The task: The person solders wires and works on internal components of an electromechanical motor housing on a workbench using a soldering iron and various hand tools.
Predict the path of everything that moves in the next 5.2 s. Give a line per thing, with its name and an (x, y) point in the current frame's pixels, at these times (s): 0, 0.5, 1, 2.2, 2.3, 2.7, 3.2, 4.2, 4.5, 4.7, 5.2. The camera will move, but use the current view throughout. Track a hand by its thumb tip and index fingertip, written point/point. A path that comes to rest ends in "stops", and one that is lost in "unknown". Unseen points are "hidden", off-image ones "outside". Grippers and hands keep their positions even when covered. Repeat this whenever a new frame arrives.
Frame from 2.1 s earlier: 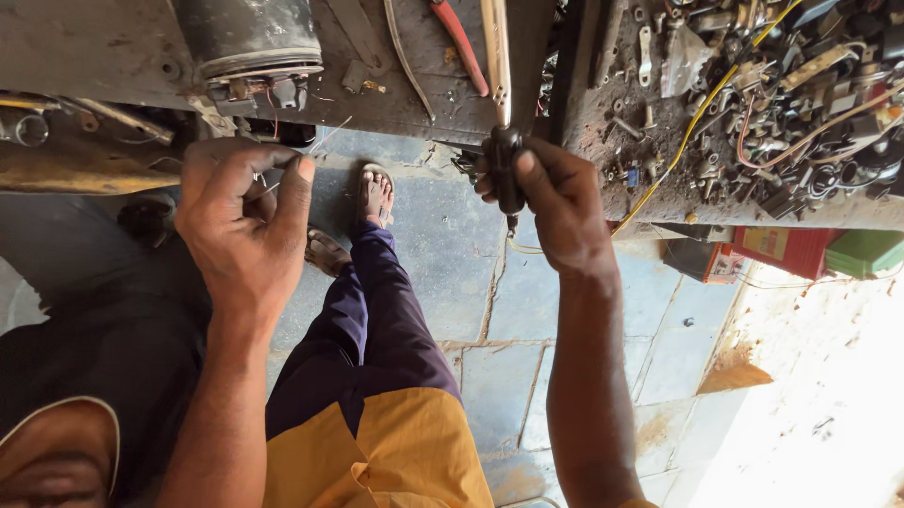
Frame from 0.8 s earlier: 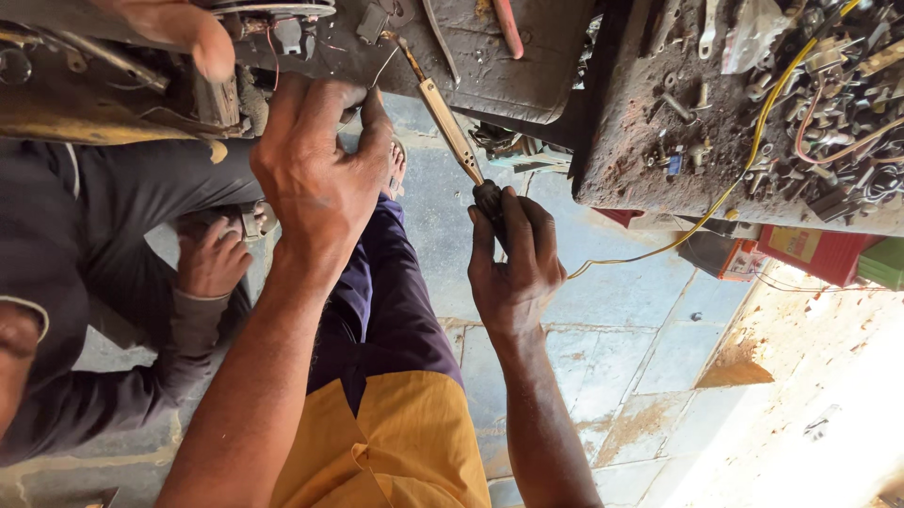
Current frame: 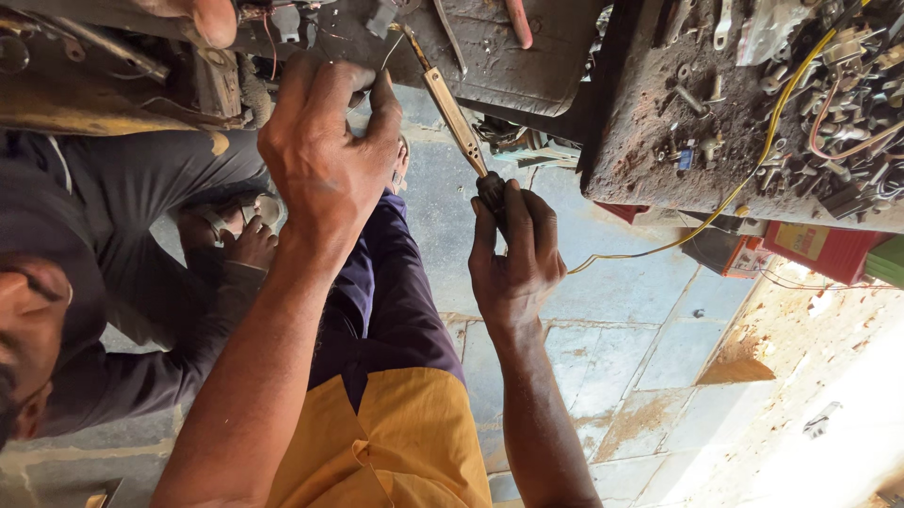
soldering iron with black handle: (476, 161) (480, 166) (472, 169) (452, 174) (451, 173) (448, 172) (452, 174) (441, 174) stops
thin solder wire: (388, 58) (395, 56) (397, 54) (396, 45) (395, 44) (391, 45) (386, 46) (385, 41) (384, 42) (378, 51) (364, 71)
left hand: (384, 75)/(368, 83) (392, 77)/(374, 78) (394, 71)/(380, 69) (398, 59)/(382, 59) (397, 59)/(382, 55) (374, 82)/(376, 50) (375, 73)/(371, 61) (371, 63)/(369, 59) (375, 59)/(369, 56) (380, 57)/(371, 52) (359, 83)/(348, 73)
right hand: (484, 200)/(511, 181) (484, 205)/(513, 188) (474, 210)/(502, 189) (450, 215)/(478, 196) (449, 216)/(477, 197) (446, 215)/(475, 195) (453, 219)/(481, 198) (438, 215)/(466, 196) stops

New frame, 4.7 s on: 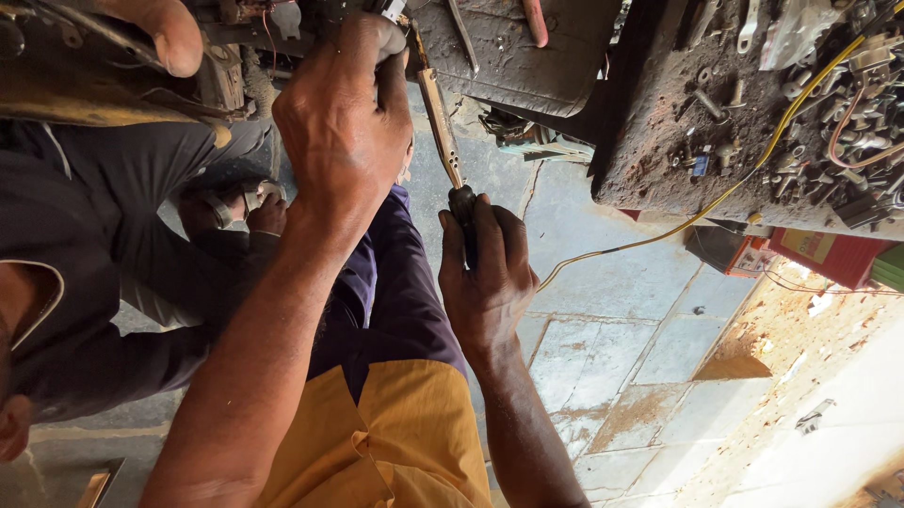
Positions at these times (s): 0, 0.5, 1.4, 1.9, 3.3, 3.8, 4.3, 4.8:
soldering iron with black handle: (453, 172) (456, 171) (492, 183) (492, 181) (480, 182) (476, 178) (471, 172) (471, 173)
thin solder wire: (396, 43) (381, 64) hidden hidden hidden hidden (374, 140) (368, 109)
small carbon brush block with copper lead: (391, 8) (387, 10) (386, 17) (385, 20) hidden (402, 25) (385, 23) (385, 23)
left hand: (398, 50)/(390, 45) (375, 76)/(364, 66) (380, 47)/outside (376, 61)/(377, 22) (375, 42)/outside (387, 65)/(386, 25) (349, 135)/(356, 123) (357, 121)/(350, 93)
right hand: (450, 216)/(478, 198) (453, 217)/(481, 199) (487, 225)/(518, 207) (488, 223)/(519, 204) (478, 223)/(508, 203) (476, 219)/(505, 198) stops

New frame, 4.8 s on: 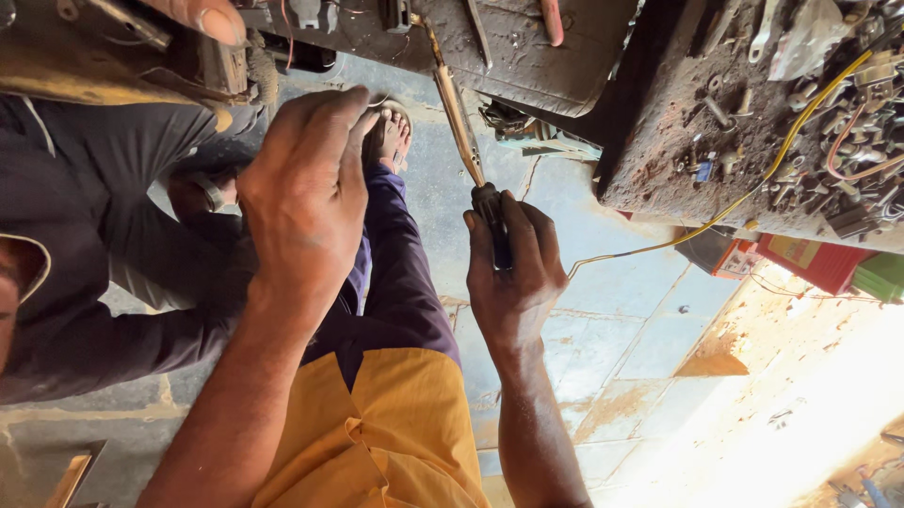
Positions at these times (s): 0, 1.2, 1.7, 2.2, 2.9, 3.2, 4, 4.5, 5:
thin solder wire: (377, 103) (413, 46) (409, 41) (410, 42) hidden hidden (325, 177) (325, 179) (309, 180)
left hand: (365, 115)/(359, 86) (408, 57)/(391, 40) (404, 51)/(394, 32) (404, 51)/(396, 13) (405, 48)/outside (398, 50)/outside (326, 186)/(317, 180) (319, 193)/(315, 181) (304, 201)/(299, 192)

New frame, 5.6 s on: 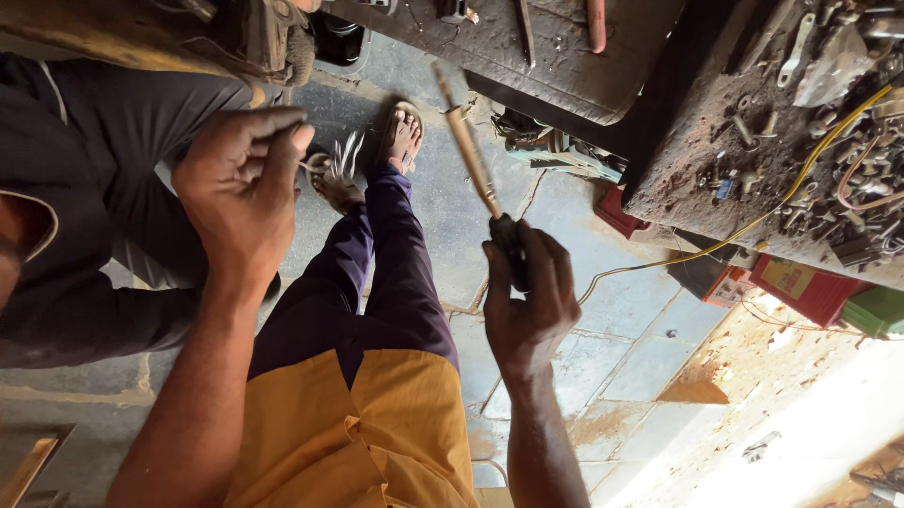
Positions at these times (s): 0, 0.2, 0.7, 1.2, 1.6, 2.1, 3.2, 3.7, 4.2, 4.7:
soldering iron with black handle: (490, 202) (478, 194) (478, 154) (481, 167) (497, 188) (537, 201) (540, 186) (549, 184) (587, 219) (654, 344)
thin solder wire: (305, 165) (289, 151) (370, 98) hidden hidden hidden hidden hidden hidden hidden
left hand: (300, 129)/(298, 124) (277, 102)/(273, 102) (327, 94)/(328, 78) (354, 81)/(355, 64) (327, 78)/(326, 56) outside unknown
right hand: (494, 241)/(521, 220) (482, 234)/(511, 214) (480, 193)/(515, 172) (482, 206)/(518, 186) (501, 225)/(530, 209) (533, 234)/(566, 221) (538, 224)/(571, 207) (546, 224)/(583, 206) (586, 286)/(638, 260) (649, 451)/(707, 408)

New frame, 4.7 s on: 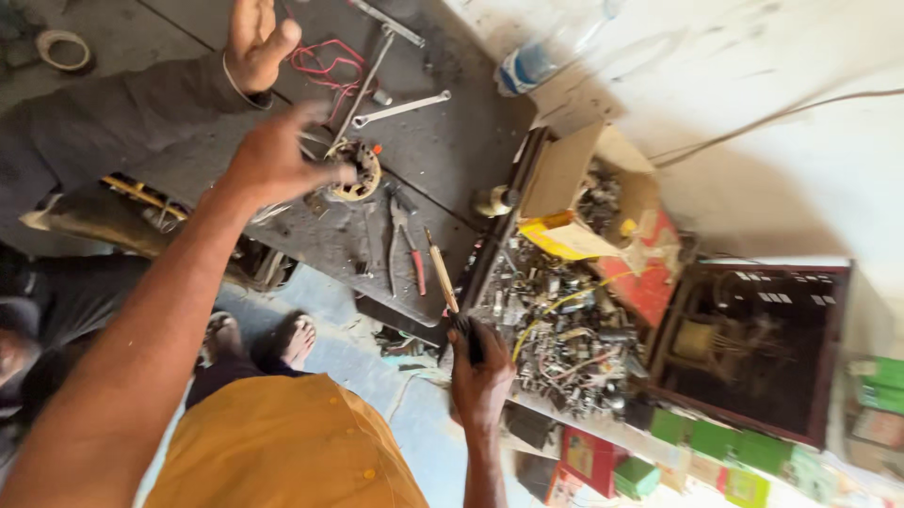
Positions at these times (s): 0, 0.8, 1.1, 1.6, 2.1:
soldering iron with black handle: (451, 301) (461, 303) (457, 256) (456, 236) (447, 221)
cylindrical motor housing with brush plate: (350, 171) (375, 190) (376, 195) (390, 200) (378, 193)
left hand: (350, 181)/(324, 106) (339, 200)/(383, 160) (343, 202)/(386, 170) (355, 206)/(402, 178) (350, 204)/(391, 164)
right hand: (456, 334)/(469, 322) (458, 323)/(471, 316) (453, 274)/(467, 271) (452, 247)/(464, 247) (430, 244)/(461, 234)

